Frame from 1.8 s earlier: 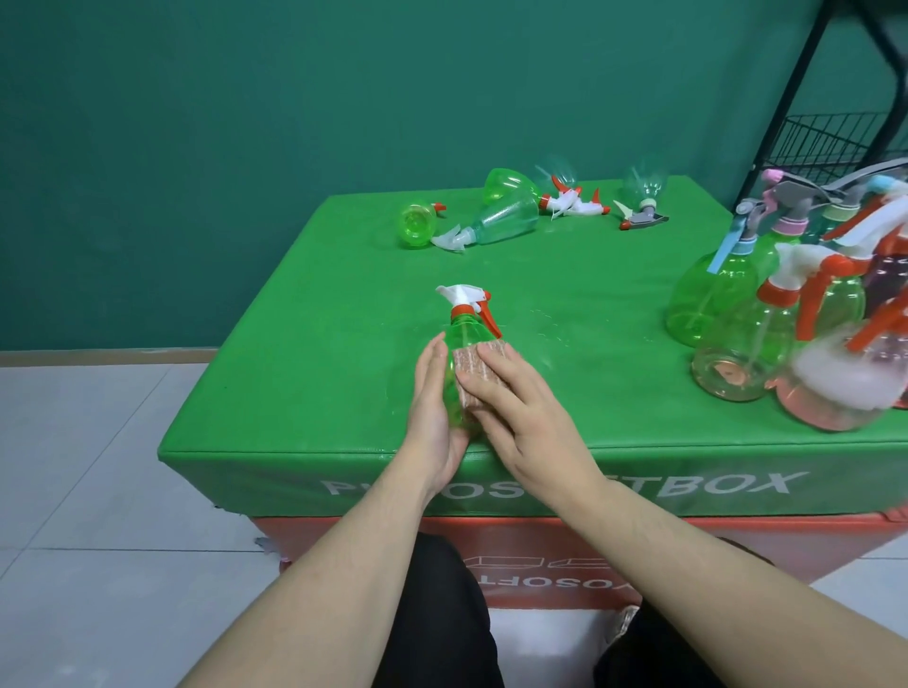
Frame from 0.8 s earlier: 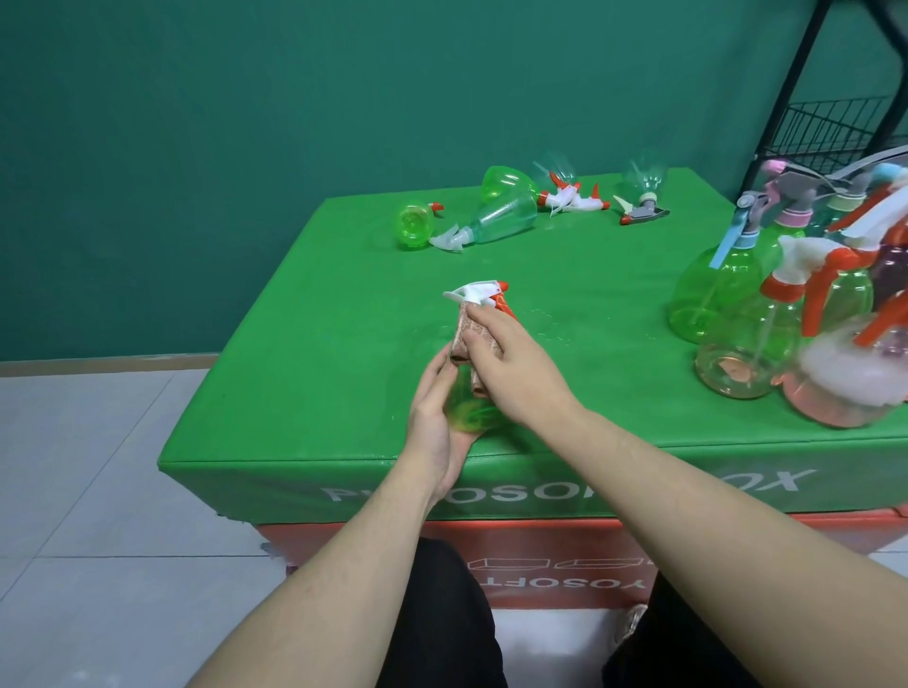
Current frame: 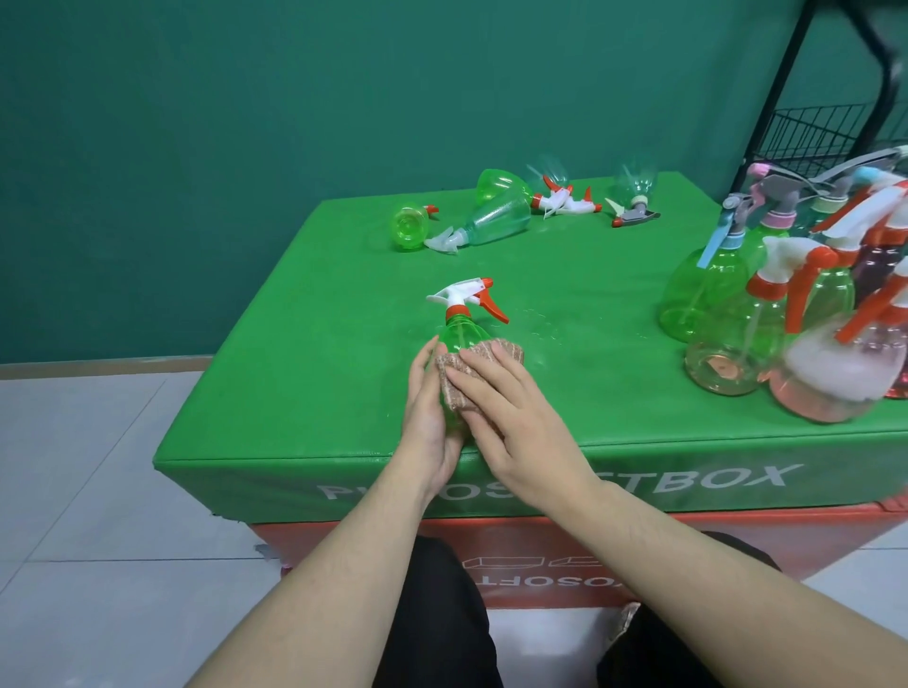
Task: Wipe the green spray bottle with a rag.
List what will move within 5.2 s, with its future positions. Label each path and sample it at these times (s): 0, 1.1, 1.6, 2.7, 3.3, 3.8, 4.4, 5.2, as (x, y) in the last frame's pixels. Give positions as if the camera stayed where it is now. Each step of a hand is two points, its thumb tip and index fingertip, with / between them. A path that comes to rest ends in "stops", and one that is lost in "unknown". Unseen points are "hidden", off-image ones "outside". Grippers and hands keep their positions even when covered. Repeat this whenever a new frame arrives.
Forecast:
green spray bottle with white and orange trigger: (463, 352) (452, 357) (456, 348) (485, 335) (505, 328) (497, 332) (495, 335) (516, 329)
brown striped rag: (478, 369) (466, 371) (464, 362) (505, 351) (554, 316) (544, 390) (539, 405) (589, 410)
left hand: (453, 354)/(451, 343) (433, 345)/(466, 355) (441, 347)/(475, 346) (491, 315)/(523, 321) (488, 300)/(548, 303) (559, 340)/(490, 323) (547, 368)/(487, 323) (564, 357)/(501, 306)
right hand: (469, 407)/(453, 365) (464, 378)/(453, 340) (457, 384)/(444, 336) (502, 363)/(501, 312) (568, 293)/(538, 296) (584, 330)/(513, 327) (563, 340)/(509, 339) (612, 321)/(576, 365)

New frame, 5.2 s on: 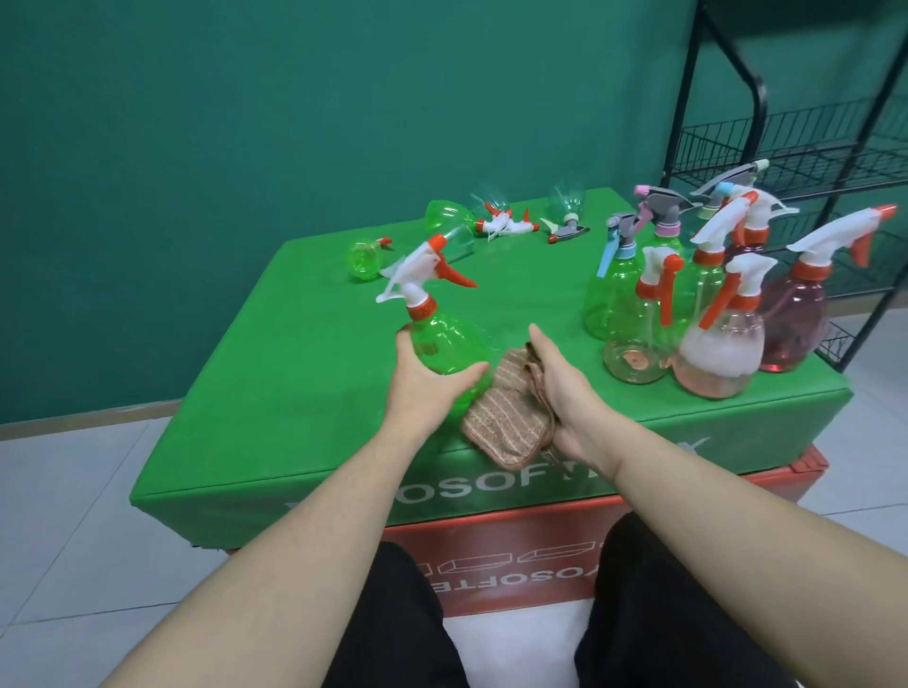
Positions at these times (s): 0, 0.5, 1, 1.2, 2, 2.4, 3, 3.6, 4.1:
green spray bottle with white and orange trigger: (444, 345) (527, 357) (603, 356) stops
brown striped rag: (511, 409) (619, 412) (692, 432) (689, 435) (583, 449) (499, 398) (453, 325) (494, 303) (518, 287)
left hand: (487, 365)/(432, 326) (577, 378)/(503, 329) (646, 398)/(579, 334) (647, 398)/(580, 331) (544, 389)/(515, 355) (450, 373)/(446, 356) (446, 291)/(438, 293) (492, 254)/(494, 247) (559, 246)/(572, 222)
right hand: (520, 331)/(499, 371) (621, 379)/(613, 371) (693, 390)/(685, 393) (688, 387)/(677, 396) (591, 400)/(579, 410) (500, 363)/(494, 370) (453, 297)/(445, 302) (510, 282)/(507, 284) (539, 277)/(535, 276)

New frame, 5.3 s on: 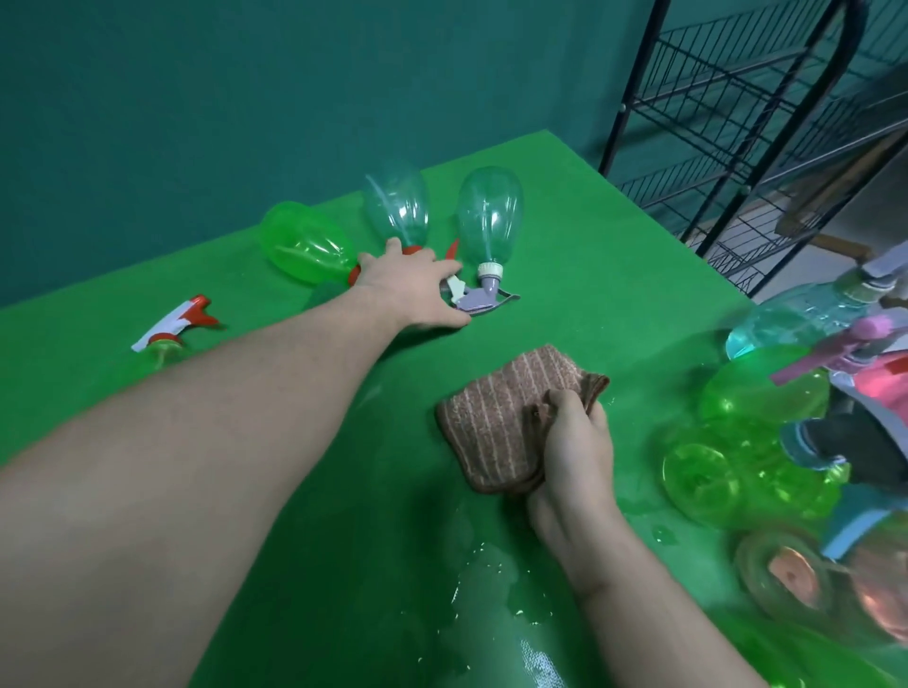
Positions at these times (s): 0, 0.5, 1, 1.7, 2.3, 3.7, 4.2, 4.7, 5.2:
brown striped rag: (511, 418) (487, 469) (491, 606) outside outside outside outside outside outside
clear teal spray bottle with grey trigger: (490, 227) (473, 310) (464, 396) outside outside outside outside outside outside
clear teal spray bottle with white and orange trigger: (399, 213) (385, 299) (390, 414) (397, 434) stops
green spray bottle with white and orange trigger: (312, 245) (268, 347) (247, 451) (257, 466) stops
teal spray bottle with translucent white trigger: hidden (233, 453) (165, 560) (175, 603) stops
left hand: (473, 317)/(460, 258) (454, 427)/(441, 387) (450, 596)/(428, 515) outside outside outside outside outside outside
right hand: (546, 390)/(541, 383) (520, 431)/(513, 423) (511, 543)/(500, 537) outside outside outside outside outside outside

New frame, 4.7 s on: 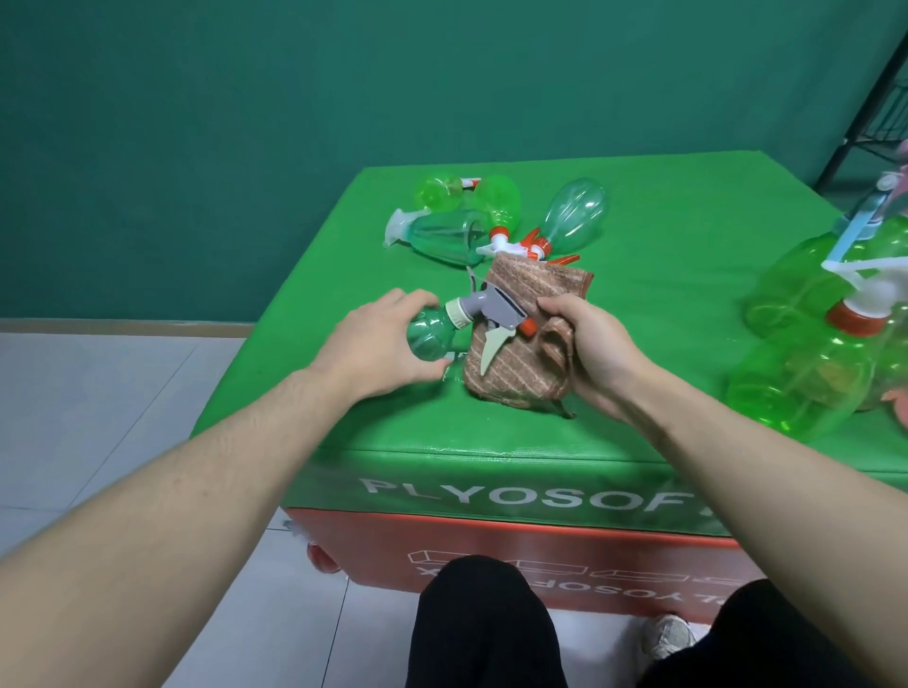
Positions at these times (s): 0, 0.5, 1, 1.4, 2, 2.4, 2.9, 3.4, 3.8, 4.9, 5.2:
brown striped rag: (528, 333) (513, 330) (522, 364) (503, 314) (460, 296) (482, 328) (452, 341) (461, 355) (467, 325) (479, 361) (449, 370)
clear teal spray bottle with grey trigger: (436, 329) (431, 327) (425, 334) (421, 355) (395, 347) (399, 355) (400, 370) (398, 359) (389, 351) (408, 348) (408, 349)
left hand: (451, 361)/(438, 300) (454, 357)/(434, 293) (449, 365)/(427, 296) (445, 390)/(427, 322) (427, 378)/(411, 321) (428, 383)/(414, 329) (421, 406)/(410, 333) (422, 391)/(411, 329) (417, 380)/(397, 320) (435, 365)/(402, 316) (433, 374)/(397, 314)
right hand: (535, 304)/(518, 305) (526, 297)/(500, 301) (541, 322)/(516, 335) (507, 329)/(477, 306) (478, 329)/(464, 270) (506, 365)/(474, 307) (466, 371)/(451, 305) (466, 391)/(457, 322) (448, 366)/(442, 304) (452, 406)/(437, 349) (450, 394)/(442, 355)

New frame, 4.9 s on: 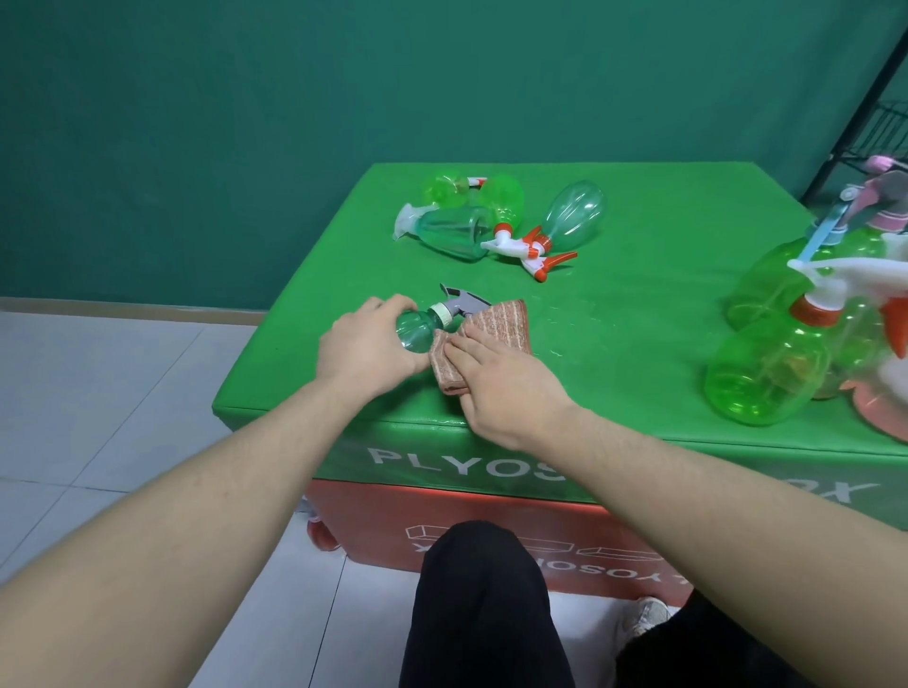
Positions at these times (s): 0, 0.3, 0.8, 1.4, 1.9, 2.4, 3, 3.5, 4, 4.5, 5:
brown striped rag: (482, 342) (455, 349) (453, 364) (474, 327) (483, 319) (492, 326) (495, 303) (468, 308) (485, 302) (508, 320) (463, 268)
clear teal spray bottle with grey trigger: (417, 329) (418, 330) (425, 336) (398, 319) (425, 312) (406, 323) (445, 337) (449, 342) (453, 345) (454, 342) (447, 327)
left hand: (442, 345)/(413, 300) (439, 353)/(408, 298) (442, 359)/(415, 305) (427, 350)/(384, 291) (458, 339)/(406, 290) (450, 319)/(385, 284) (446, 323)/(436, 318) (454, 329)/(458, 325) (461, 329)/(462, 328) (449, 313)/(469, 335) (437, 309)/(465, 325)
right hand: (457, 382)/(444, 330) (455, 370)/(449, 336) (462, 368)/(457, 352) (499, 348)/(471, 333) (496, 257)/(471, 267) (506, 285)/(482, 279) (499, 284)/(478, 289) (457, 267)/(434, 284) (469, 273)/(469, 303) (514, 267)/(494, 266) (453, 271)/(436, 240)

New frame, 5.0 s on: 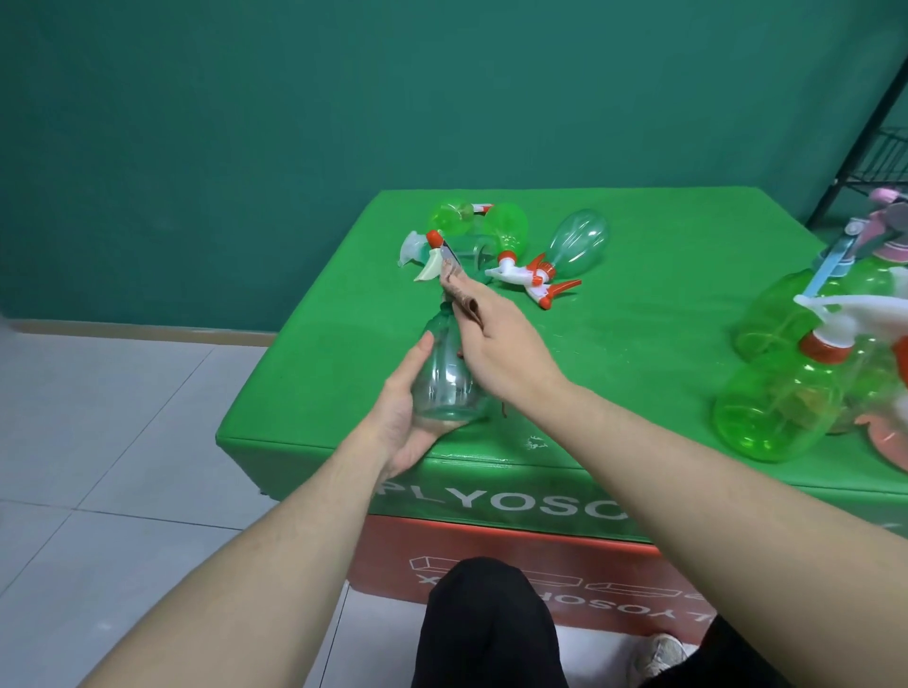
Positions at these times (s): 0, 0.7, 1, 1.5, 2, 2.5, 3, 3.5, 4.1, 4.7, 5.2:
brown striped rag: (465, 302) (464, 308) (449, 317) (446, 339) (435, 361) (448, 367) (442, 338) (444, 355) (452, 362) (444, 353) (454, 387)
clear teal spray bottle with grey trigger: (450, 360) (462, 375) (454, 374) (451, 373) (447, 375) (441, 369) stops
left hand: (440, 343)/(468, 357) (463, 351)/(473, 360) (441, 341)/(477, 361) (432, 342)/(476, 358) (428, 350)/(465, 345) (421, 337)/(484, 368) (426, 345)/(466, 348) (412, 345)/(463, 352) (426, 347)/(470, 355) (423, 351)/(460, 352) (433, 341)/(441, 354)
right hand: (456, 306)/(439, 275) (466, 316)/(459, 307) (455, 335)/(437, 320) (447, 327)/(443, 312) (432, 364)/(425, 355) (436, 426)/(421, 409) (436, 331)/(436, 301) (427, 397)/(415, 368) (427, 407)/(418, 375) (438, 362)/(430, 332) (443, 435)/(426, 399)

